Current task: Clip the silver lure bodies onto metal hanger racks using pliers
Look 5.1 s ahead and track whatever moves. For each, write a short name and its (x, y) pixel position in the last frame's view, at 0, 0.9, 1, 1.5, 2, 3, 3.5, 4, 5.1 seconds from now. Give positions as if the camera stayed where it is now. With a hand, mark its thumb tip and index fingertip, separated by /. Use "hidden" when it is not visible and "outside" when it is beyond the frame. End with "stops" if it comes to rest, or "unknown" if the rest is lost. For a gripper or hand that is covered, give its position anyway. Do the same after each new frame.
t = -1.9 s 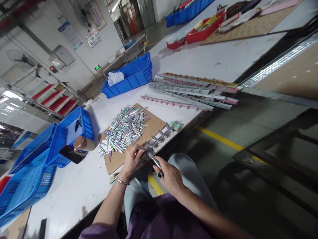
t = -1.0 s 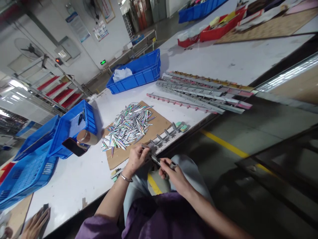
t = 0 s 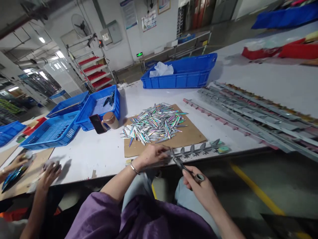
metal pliers: (186, 170) (176, 174) (174, 172) (171, 167) (172, 171) (172, 171) (172, 166) (175, 170) (165, 173)
silver lure body: hidden hidden (133, 130) (160, 148) (163, 149) (164, 150) stops
left hand: (162, 152)/(163, 150) (134, 141)/(134, 142) (138, 141)/(138, 142) (161, 149)/(162, 151) (165, 152)/(166, 154) (167, 153)/(166, 156) (168, 155)/(167, 158) (162, 154)/(162, 153) (148, 145)/(145, 144)
right hand: (183, 171)/(182, 171) (178, 171)/(175, 174) (177, 169)/(171, 170) (171, 174)/(171, 165) (171, 174)/(171, 167) (176, 168)/(167, 169) (176, 174)/(173, 167) (176, 172)/(175, 173) (161, 173)/(161, 169)

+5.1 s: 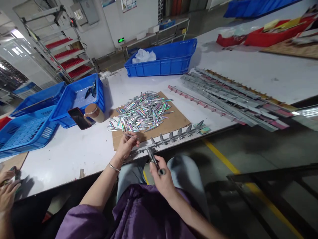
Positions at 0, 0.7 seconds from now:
silver lure body: (130, 135) (144, 143)
left hand: (137, 136)/(134, 135) (149, 146)/(148, 147)
right hand: (151, 162)/(151, 158) (156, 158)/(151, 159)

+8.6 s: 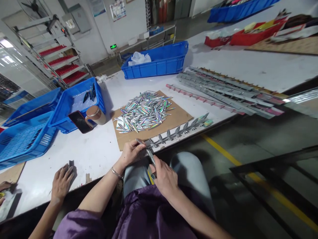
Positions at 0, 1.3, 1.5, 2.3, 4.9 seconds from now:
right hand: (152, 164)/(152, 157) (155, 157)/(149, 163) (154, 164)/(153, 161) (154, 161)/(155, 161) (149, 167)/(148, 163)

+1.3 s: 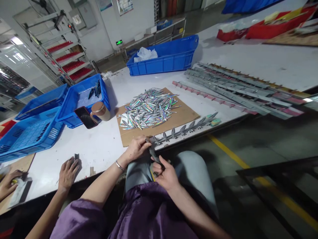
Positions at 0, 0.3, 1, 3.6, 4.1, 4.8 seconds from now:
metal pliers: (155, 157) (159, 159) (158, 156) (149, 156) (150, 161) (153, 162)
right hand: (158, 154)/(152, 160) (157, 161)/(156, 159) (157, 159)/(157, 158) (151, 163)/(150, 160) stops

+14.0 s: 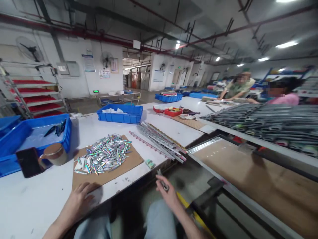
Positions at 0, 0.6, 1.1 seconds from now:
metal pliers: (163, 183) (151, 151) hidden
left hand: (94, 191)/(98, 184) (91, 197)/(93, 195) (92, 202)/(94, 202)
right hand: (157, 179)/(155, 175) (154, 149)/(151, 149) unknown

